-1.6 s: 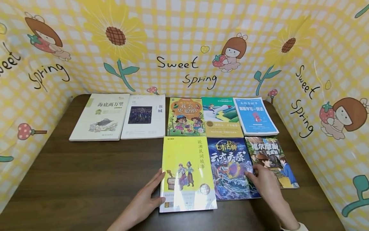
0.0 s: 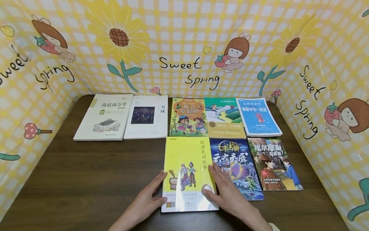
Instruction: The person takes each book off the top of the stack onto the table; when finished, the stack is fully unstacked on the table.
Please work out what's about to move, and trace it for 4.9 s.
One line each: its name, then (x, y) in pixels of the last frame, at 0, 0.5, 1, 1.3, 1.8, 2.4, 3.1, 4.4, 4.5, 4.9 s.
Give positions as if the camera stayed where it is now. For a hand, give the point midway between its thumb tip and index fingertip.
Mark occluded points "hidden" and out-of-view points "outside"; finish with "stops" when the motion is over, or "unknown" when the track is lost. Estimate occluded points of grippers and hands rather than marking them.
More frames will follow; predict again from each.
yellow paperback book: (189, 173) (187, 174) (187, 173) (184, 173) (172, 172) (138, 169) (130, 175) (135, 175) stops
left hand: (162, 184) (162, 185) (161, 179) (158, 179) (148, 178) (112, 176) (103, 180) (116, 185) stops

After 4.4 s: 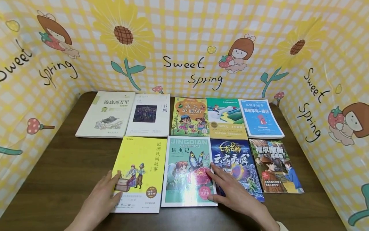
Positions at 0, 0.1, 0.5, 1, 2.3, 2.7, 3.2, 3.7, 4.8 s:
teal book with butterfly cover: (189, 171) (189, 171) (189, 171) (189, 171) (184, 164) (158, 158) (98, 164) (73, 172) (84, 173)
left hand: (117, 182) (117, 183) (118, 184) (147, 185) (160, 167) (128, 166) (64, 170) (38, 175) (56, 184)

